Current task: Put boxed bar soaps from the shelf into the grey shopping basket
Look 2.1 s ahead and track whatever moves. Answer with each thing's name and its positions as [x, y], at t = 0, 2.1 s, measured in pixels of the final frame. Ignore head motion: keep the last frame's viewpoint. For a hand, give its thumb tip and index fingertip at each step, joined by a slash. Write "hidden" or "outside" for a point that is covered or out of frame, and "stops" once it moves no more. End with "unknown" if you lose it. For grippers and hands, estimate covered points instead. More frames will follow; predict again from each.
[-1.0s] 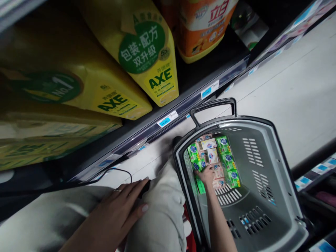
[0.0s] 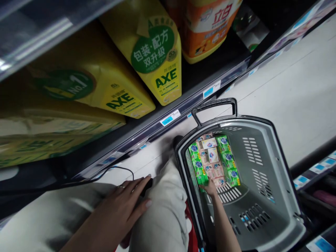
right hand: [200, 183]/[206, 176] [210, 150]/[211, 153]

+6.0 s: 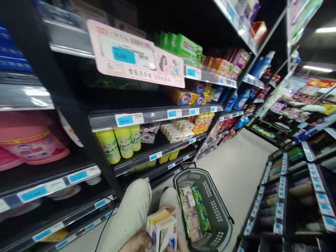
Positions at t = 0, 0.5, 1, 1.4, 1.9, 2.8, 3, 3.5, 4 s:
yellow and white soap boxes: [156, 225] [186, 210] [183, 170] stops
white soap box with blue logo: [167, 236] [194, 217] [185, 204] [182, 200] [183, 198] [183, 197] [185, 197] [186, 211] [184, 206]

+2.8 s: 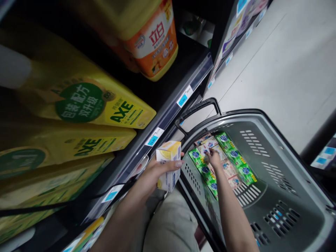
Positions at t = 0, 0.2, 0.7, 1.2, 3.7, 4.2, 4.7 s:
white soap box with blue logo: [206, 153] [208, 153] [214, 167] [210, 160] hidden [213, 162] hidden
right hand: [207, 152]/[209, 149] [211, 154]/[211, 150] [219, 167]/[216, 164] [214, 165]/[216, 160] unknown

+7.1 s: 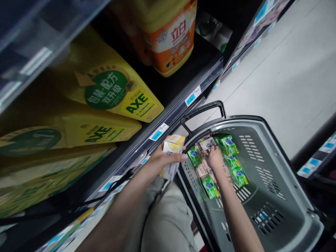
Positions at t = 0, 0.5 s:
right hand: [205, 151]/[211, 148] [193, 158]/[199, 150]

